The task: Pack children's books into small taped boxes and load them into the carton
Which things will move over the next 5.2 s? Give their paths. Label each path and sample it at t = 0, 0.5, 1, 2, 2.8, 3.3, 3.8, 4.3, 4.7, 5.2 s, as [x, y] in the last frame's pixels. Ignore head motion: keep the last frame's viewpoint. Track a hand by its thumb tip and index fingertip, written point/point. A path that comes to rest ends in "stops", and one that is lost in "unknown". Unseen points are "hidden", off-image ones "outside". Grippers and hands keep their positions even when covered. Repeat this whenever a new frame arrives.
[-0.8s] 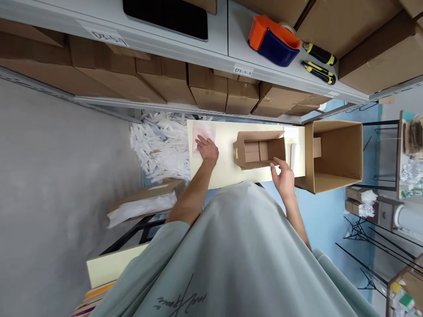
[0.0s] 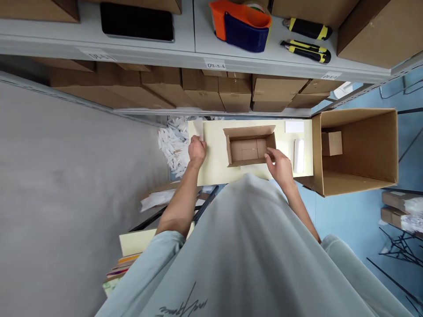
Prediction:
small cardboard box with label: [250, 146] [255, 147] [260, 152] [260, 152] [253, 146] [254, 150] [251, 147] [250, 149] [248, 149] [244, 147]
plastic-wrapped children's book: [200, 132] [220, 132] [255, 143] [252, 144] [251, 146] hidden hidden hidden hidden hidden
orange and blue tape dispenser: [242, 26] [242, 26] [242, 26] [242, 26] [242, 26] [242, 26] [242, 26] [242, 26] [242, 26] [235, 17]
left hand: [203, 142]/[201, 138] [205, 140]/[200, 139] [250, 144]/[249, 139] [247, 154]/[250, 157] [237, 160]/[234, 147] [236, 151]/[233, 138] [233, 147]/[232, 144] [233, 151]/[232, 146] [231, 146]/[230, 144] [240, 48]/[249, 44]
right hand: [266, 155]/[264, 149] [259, 150]/[253, 140] [262, 145]/[258, 144] [255, 150]/[254, 151] [267, 158]/[266, 149] [267, 143]/[270, 133] [270, 145]/[270, 143] [270, 149]/[269, 148] [270, 145]/[270, 145] [251, 36]/[249, 18]

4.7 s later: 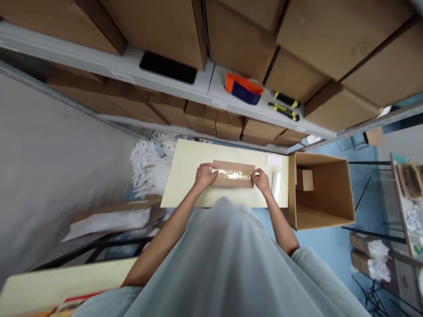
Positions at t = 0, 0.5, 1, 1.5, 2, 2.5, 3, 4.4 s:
orange and blue tape dispenser: [244, 88] [241, 87] [241, 106] [236, 162] [234, 172] [229, 183] [239, 188] [244, 176]
left hand: [217, 170]/[217, 168] [241, 104]/[247, 103] [231, 135]/[233, 131] [228, 178]/[226, 175] [213, 179]/[211, 167] [214, 175]/[215, 176] [202, 175]/[202, 178] [208, 174]/[206, 174]
right hand: [253, 173]/[253, 173] [249, 98]/[249, 89] [241, 119]/[243, 112] [231, 176]/[233, 169] [224, 185]/[224, 175] [224, 198]/[227, 189] [237, 197]/[242, 196] [239, 179]/[247, 181]

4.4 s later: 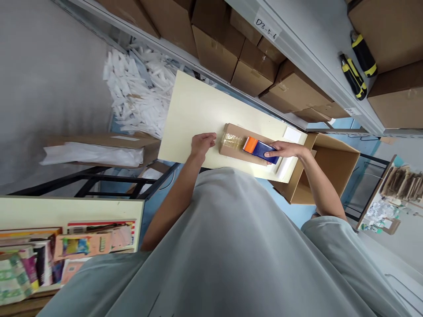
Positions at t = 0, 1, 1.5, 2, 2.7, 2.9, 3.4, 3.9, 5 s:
small cardboard box with label: [241, 144] [245, 145] [245, 146] [243, 145] [278, 163] [278, 163] [278, 163] [259, 149] [246, 140]
orange and blue tape dispenser: [260, 150] [269, 157] [298, 165] [276, 156] [306, 108] [329, 41] [319, 31] stops
left hand: [219, 136]/[216, 136] [229, 137]/[222, 134] [225, 137]/[223, 135] [227, 137]/[223, 135] [305, 132]/[315, 119] [318, 96]/[342, 61] [252, 121]/[251, 102] [252, 143]/[228, 125] [215, 150]/[215, 141]
right hand: [264, 160]/[268, 162] [272, 167]/[274, 169] [301, 172]/[302, 174] [280, 164]/[280, 165] [313, 125]/[314, 118] [336, 78]/[329, 67] [317, 83]/[328, 58] [258, 147]/[275, 144] [259, 159]/[257, 155]

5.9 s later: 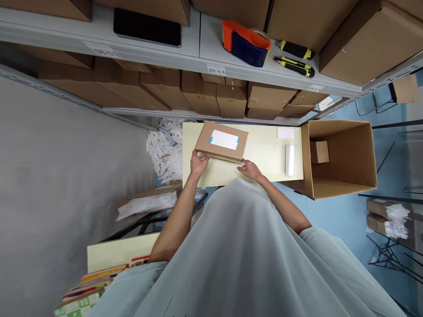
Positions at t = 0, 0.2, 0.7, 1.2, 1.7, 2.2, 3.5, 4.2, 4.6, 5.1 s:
small cardboard box with label: [221, 142] [218, 141] [212, 140] [212, 140] [212, 140] [212, 140] [212, 140] [212, 140] [212, 140] [214, 135]
orange and blue tape dispenser: [247, 44] [247, 44] [240, 41] [246, 43] [246, 150] [244, 157] [266, 159] [263, 157] [260, 160] [253, 167]
left hand: [209, 157]/[203, 147] [197, 151]/[191, 141] [223, 63]/[226, 43] [232, 104]/[235, 91] [238, 163]/[238, 160] [232, 153]/[228, 147] [226, 166]/[226, 166] [225, 156]/[225, 155] [222, 156]/[212, 156] [231, 150]/[222, 145]
right hand: [238, 168]/[239, 162] [236, 165]/[236, 159] [243, 54]/[247, 34] [249, 50]/[253, 46] [238, 157]/[241, 157] [244, 165]/[245, 161] [267, 167]/[270, 163] [263, 166]/[266, 163] [260, 168]/[263, 164] [255, 174]/[257, 171]

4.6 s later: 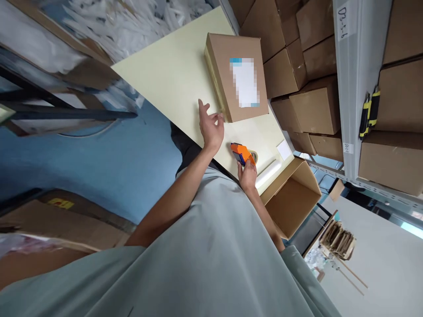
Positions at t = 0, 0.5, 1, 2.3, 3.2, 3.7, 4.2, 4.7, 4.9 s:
small cardboard box with label: [237, 77] [244, 84] [242, 83] [235, 94] [241, 100] [232, 81] [231, 83] [234, 91] [232, 92]
orange and blue tape dispenser: [243, 155] [234, 155] [230, 149] [224, 127] [262, 137] [227, 135] [252, 156] [252, 138] [260, 130]
left hand: [223, 111]/[210, 98] [239, 117]/[233, 102] [233, 107]/[221, 91] [240, 97]/[234, 71] [256, 111]/[253, 88] [249, 119]/[247, 95] [241, 121]/[245, 102] [236, 131]/[243, 111] [236, 130]/[242, 111]
right hand: [239, 162]/[243, 160] [229, 162]/[232, 161] [225, 159]/[228, 155] [230, 139]/[226, 131] [263, 148]/[260, 143] [227, 145]/[223, 137] [250, 165]/[249, 160] [247, 142]/[250, 140] [253, 131]/[253, 133]

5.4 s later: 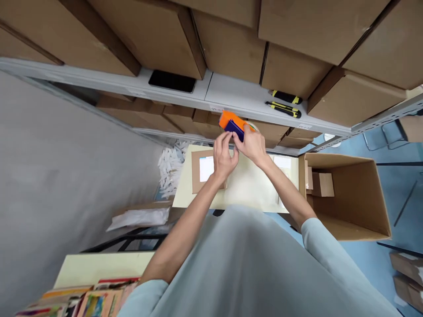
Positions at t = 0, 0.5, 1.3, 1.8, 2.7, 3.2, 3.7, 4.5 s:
small cardboard box with label: [206, 170] [206, 170] [206, 169] [204, 172] [208, 177] [215, 180] [217, 182] [229, 172]
orange and blue tape dispenser: [235, 125] [239, 89] [240, 97] stops
left hand: [235, 147]/[232, 133] [238, 141]/[239, 126] [216, 184]/[217, 175] [215, 174]/[217, 165] [203, 175]/[198, 180] [204, 175]/[206, 180] [203, 181]/[204, 182] [213, 186]/[213, 177]
right hand: [236, 133]/[244, 128] [245, 97]/[248, 89] [227, 185]/[225, 184] unknown

